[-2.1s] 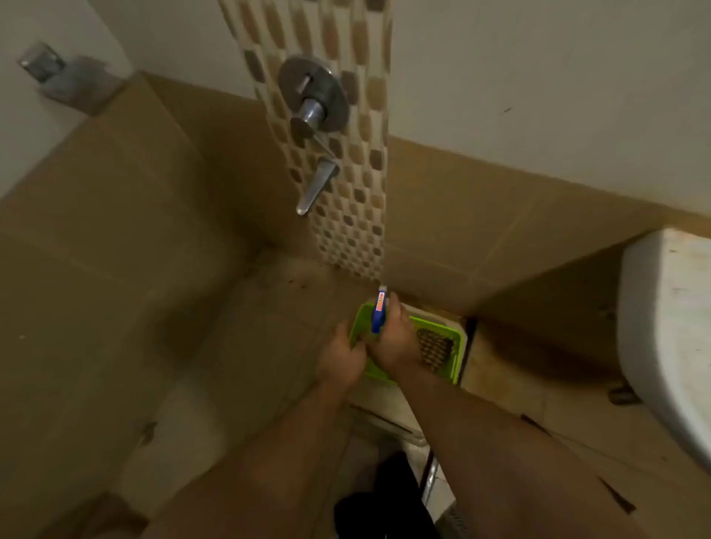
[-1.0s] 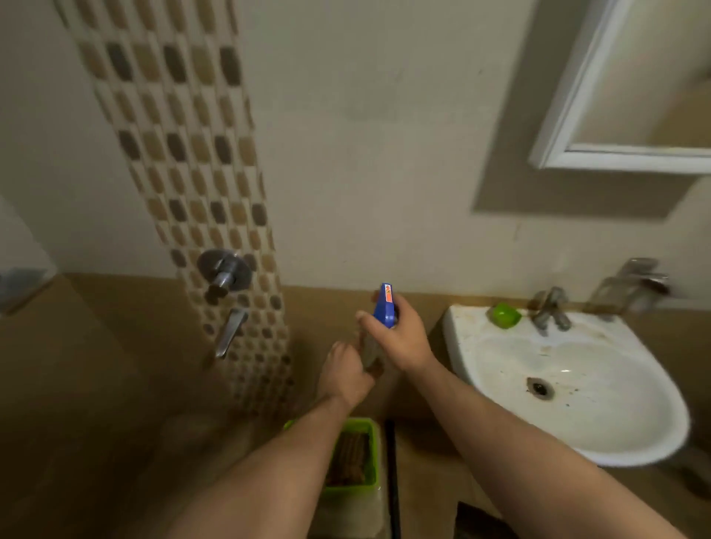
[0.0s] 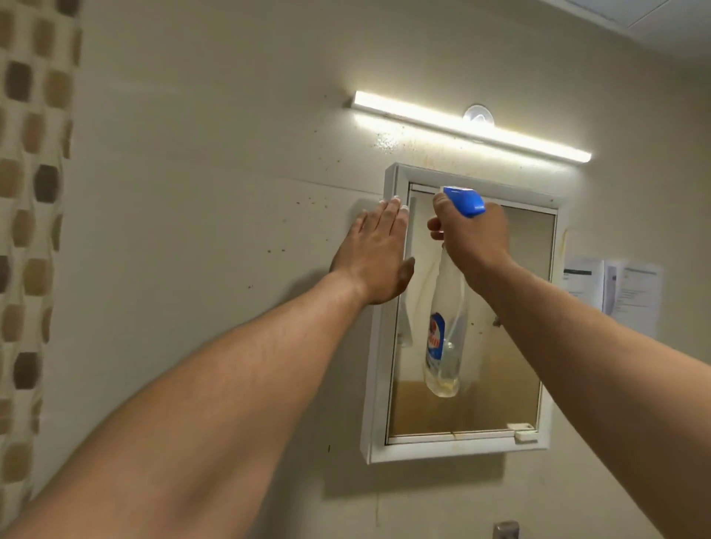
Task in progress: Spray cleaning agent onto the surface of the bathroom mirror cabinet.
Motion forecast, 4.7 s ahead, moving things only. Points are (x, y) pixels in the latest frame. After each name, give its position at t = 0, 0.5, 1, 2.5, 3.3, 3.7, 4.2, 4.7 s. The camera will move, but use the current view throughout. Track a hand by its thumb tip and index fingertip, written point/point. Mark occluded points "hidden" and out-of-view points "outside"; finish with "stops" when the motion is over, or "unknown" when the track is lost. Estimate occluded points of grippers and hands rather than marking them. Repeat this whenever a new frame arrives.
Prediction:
clear spray bottle with blue trigger: (449, 300) (490, 294) (551, 308) (505, 413) (491, 538) outside outside (622, 531)
left hand: (414, 253)/(403, 202) (426, 237)/(416, 192) (449, 225)/(435, 181) (411, 302)/(395, 257) (403, 366)/(392, 319) (406, 380)/(397, 330) (430, 389)/(424, 340) (449, 381)/(444, 331)
right hand: (438, 195)/(440, 212) (481, 192)/(484, 210) (552, 202)/(553, 225) (470, 305)/(471, 320) (447, 422)/(450, 444) (449, 479)/(453, 497) (568, 471)/(572, 493) (584, 414)/(596, 439)

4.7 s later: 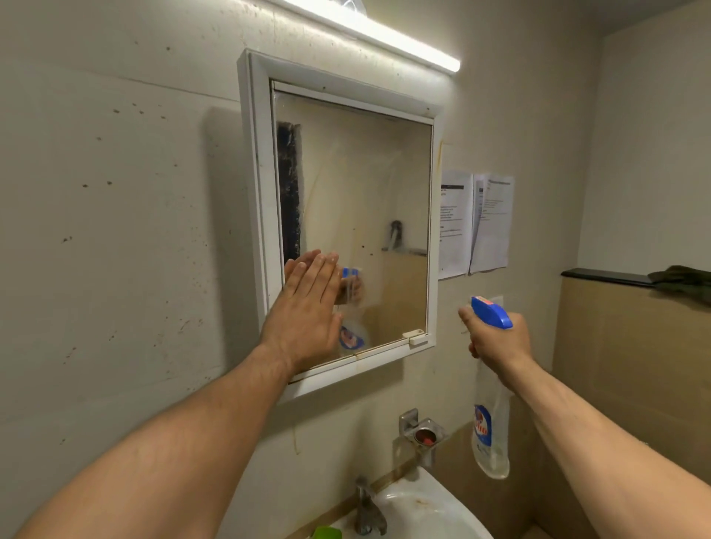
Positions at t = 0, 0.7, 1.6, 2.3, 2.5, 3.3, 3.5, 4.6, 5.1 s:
clear spray bottle with blue trigger: (490, 395) (462, 434) (334, 536) outside outside (518, 460) (536, 468) (520, 445) (437, 294)
mirrored cabinet door: (355, 228) (355, 228) (355, 228) (355, 228) (355, 228) (365, 238) (409, 248) (376, 244) (314, 263)
left hand: (344, 307)/(334, 257) (292, 301)/(273, 253) (248, 381)/(244, 324) (253, 439)/(263, 375) (283, 430)/(295, 370) (441, 368)/(432, 343) (468, 372)/(456, 360) (370, 341)/(310, 302) (329, 229)/(286, 130)
right hand: (461, 310)/(470, 329) (398, 356)/(411, 373) (295, 424)/(306, 451) (329, 437)/(337, 455) (383, 421)/(386, 452) (481, 381)/(496, 404) (496, 390)/(514, 412) (482, 324)/(469, 348) (425, 175)/(411, 203)

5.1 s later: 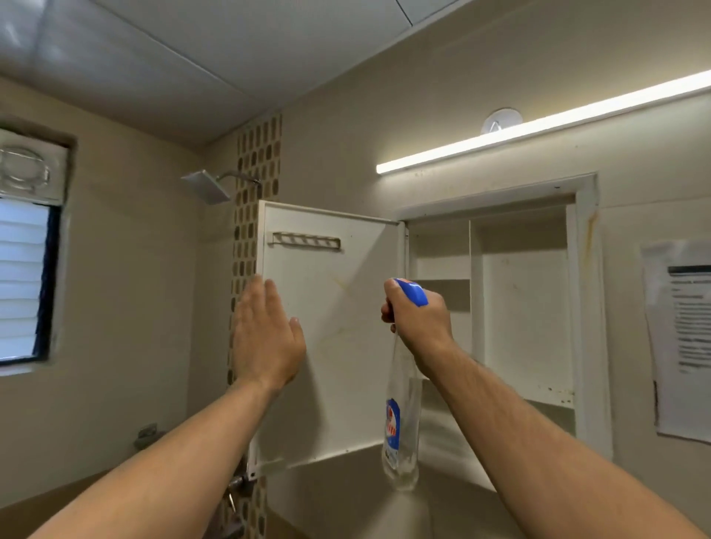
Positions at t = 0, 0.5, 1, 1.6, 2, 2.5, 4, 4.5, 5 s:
clear spray bottle with blue trigger: (404, 389) (416, 344) (368, 345) (405, 392) (443, 413) (396, 474) (553, 339) (521, 292) (642, 317)
left hand: (292, 316)/(263, 281) (288, 295)/(271, 252) (275, 302)/(256, 260) (286, 320)/(271, 275) (295, 338)/(283, 290) (274, 367)/(250, 320) (456, 309)/(452, 268) (424, 267)/(415, 229) (490, 270)/(481, 226)
right hand: (391, 283)/(385, 304) (411, 246)/(405, 267) (335, 255)/(345, 281) (382, 302)/(388, 322) (430, 321)/(431, 339) (352, 373)/(358, 402) (519, 231)/(523, 246) (464, 196)/(483, 200) (567, 202)/(587, 220)

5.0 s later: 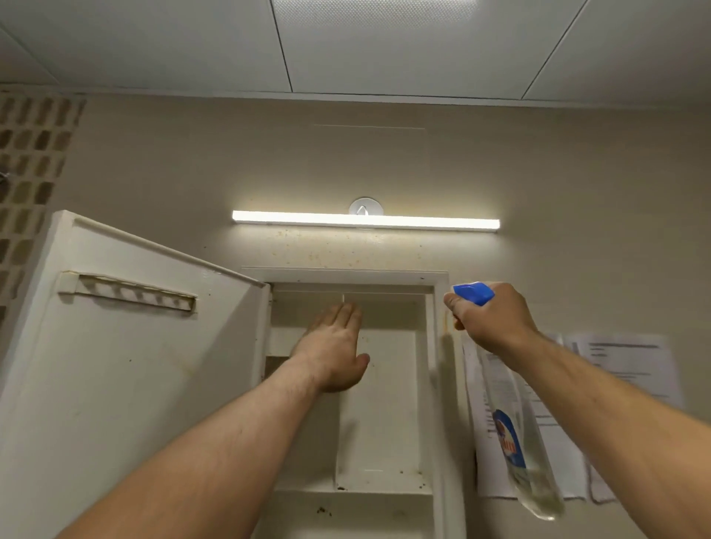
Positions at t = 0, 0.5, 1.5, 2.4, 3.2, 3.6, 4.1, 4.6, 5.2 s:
clear spray bottle with blue trigger: (507, 402) (535, 483) outside outside outside outside (414, 451) (372, 463) outside
left hand: (368, 349)/(358, 300) (416, 436)/(411, 381) outside outside (322, 518)/(318, 465) (334, 432)/(325, 387) (316, 406)/(303, 358) (282, 451)/(267, 400) outside/(274, 495)
right hand: (448, 294)/(460, 312) (471, 373)/(480, 393) outside outside (418, 448)/(427, 456) (404, 427)/(413, 437) (362, 346)/(369, 358) (324, 350)/(336, 364) (327, 481)/(333, 496)

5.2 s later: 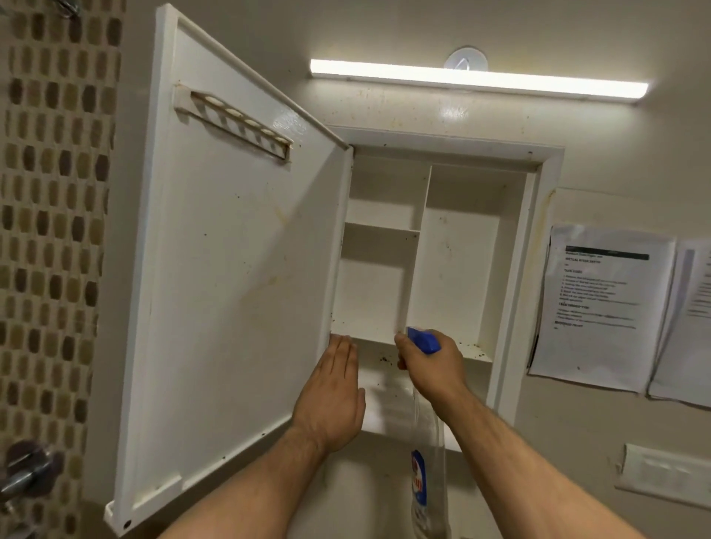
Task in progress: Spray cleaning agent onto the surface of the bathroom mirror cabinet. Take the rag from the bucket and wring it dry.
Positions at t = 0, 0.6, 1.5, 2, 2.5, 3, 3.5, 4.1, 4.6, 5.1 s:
clear spray bottle with blue trigger: (428, 439) (400, 405) (531, 451) (575, 509) (535, 507) outside outside outside outside outside
mirrored cabinet door: (239, 267) (239, 267) (414, 302) (441, 295) (430, 279) (407, 338) hidden hidden hidden hidden
left hand: (362, 384)/(351, 339) (321, 289)/(314, 222) (475, 320)/(456, 287) (511, 354)/(514, 305) (490, 360)/(503, 313) (406, 465)/(387, 416) outside outside outside outside
right hand: (402, 335)/(405, 347) (390, 311)/(388, 313) (574, 342)/(560, 356) (595, 386)/(595, 395) (546, 398)/(543, 400) (431, 478)/(443, 495) outside outside outside outside

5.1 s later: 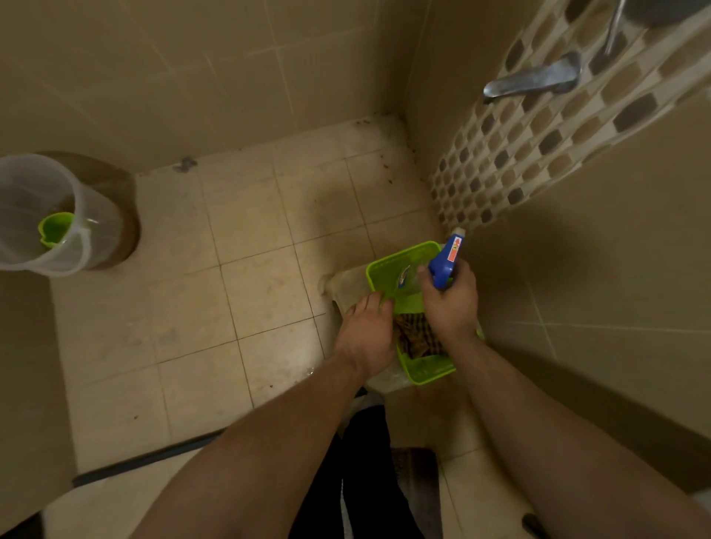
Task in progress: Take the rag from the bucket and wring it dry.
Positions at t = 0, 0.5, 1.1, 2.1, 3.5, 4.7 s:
brown checkered rag: (419, 336) (419, 336) (415, 333) (578, 495) hidden hidden
left hand: (389, 332)/(389, 304) (408, 337)/(403, 320) (398, 336)/(397, 322) (634, 398)/(581, 392) unknown
right hand: (423, 269)/(436, 268) (424, 309)/(438, 296) (430, 335)/(433, 328) (644, 453)/(558, 442) unknown

